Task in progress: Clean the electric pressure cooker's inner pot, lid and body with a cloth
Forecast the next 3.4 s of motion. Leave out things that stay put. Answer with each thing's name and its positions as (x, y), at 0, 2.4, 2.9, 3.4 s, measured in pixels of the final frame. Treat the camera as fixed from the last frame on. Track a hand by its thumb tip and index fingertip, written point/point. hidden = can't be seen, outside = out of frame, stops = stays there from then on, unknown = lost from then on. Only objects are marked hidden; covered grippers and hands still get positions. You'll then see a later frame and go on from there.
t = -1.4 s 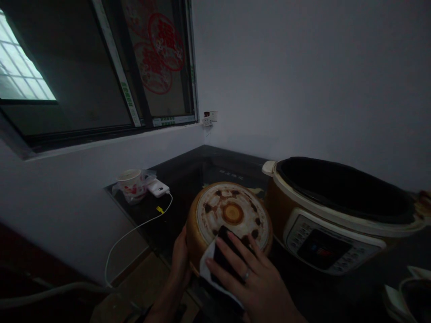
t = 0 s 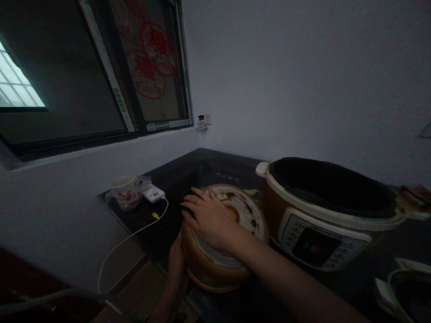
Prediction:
black and white cloth: hidden (184, 225) (239, 227) (208, 199)
right hand: (182, 212)/(178, 206) (174, 253)/(172, 221) (231, 244)/(225, 218) (199, 221)/(197, 199)

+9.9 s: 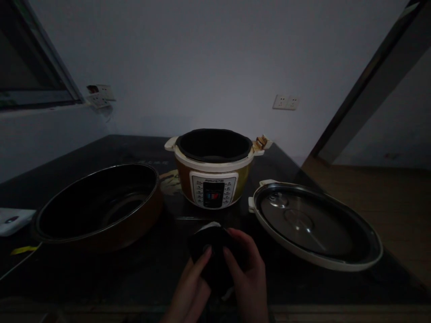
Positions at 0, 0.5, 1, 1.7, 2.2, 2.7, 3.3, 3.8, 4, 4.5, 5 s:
black and white cloth: (215, 255) (224, 246) (255, 230) (252, 241) (225, 245) (242, 232) (260, 218) (257, 221) (255, 228) (258, 225) (266, 231)
pressure cooker lid: (311, 224) (311, 224) (311, 224) (307, 239) (297, 250) stops
left hand: (210, 248)/(210, 241) (222, 241)/(226, 236) (255, 224)/(260, 219) (249, 232)/(251, 226) (232, 245)/(228, 235) unknown

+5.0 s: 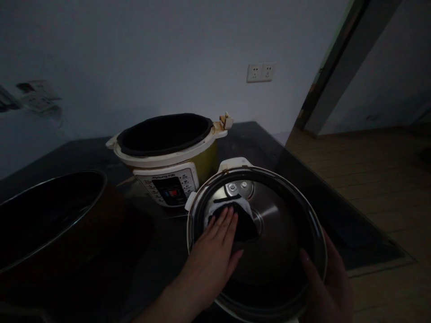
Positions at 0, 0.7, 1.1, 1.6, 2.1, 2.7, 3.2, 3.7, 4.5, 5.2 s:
black and white cloth: (233, 221) (235, 223) (241, 207) (241, 204) (252, 219) (265, 227) (246, 259) (222, 212) (238, 265) (267, 212)
pressure cooker lid: (256, 238) (253, 239) (253, 239) (251, 240) (250, 240) (247, 240) (246, 238) (248, 238) (245, 238) (244, 239)
left hand: (238, 250)/(239, 217) (242, 256)/(245, 221) (253, 239)/(248, 202) (255, 241)/(250, 201) (251, 246)/(261, 213) (282, 268)/(281, 226) (248, 307)/(258, 276) (229, 272)/(222, 218) outside/(259, 285) (279, 249)/(280, 217)
right hand: (302, 247)/(315, 232) (305, 235)/(313, 216) (303, 237)/(312, 217) (302, 237)/(310, 217) (301, 237)/(309, 218) (304, 237)/(305, 218) (305, 238)/(306, 220) (306, 237)/(306, 220) (306, 237)/(305, 219) (303, 240)/(305, 222)

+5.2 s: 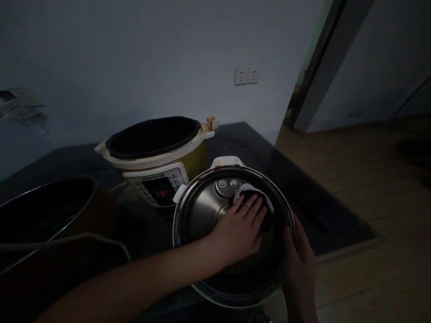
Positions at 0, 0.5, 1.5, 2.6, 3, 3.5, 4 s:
black and white cloth: (254, 205) (253, 206) (220, 213) (224, 212) (250, 225) (226, 211) (250, 209)
left hand: (264, 238)/(265, 208) (262, 238)/(267, 213) (222, 246)/(228, 215) (229, 252)/(233, 214) (253, 269)/(259, 229) (229, 248)/(236, 211) (253, 243)/(258, 213)

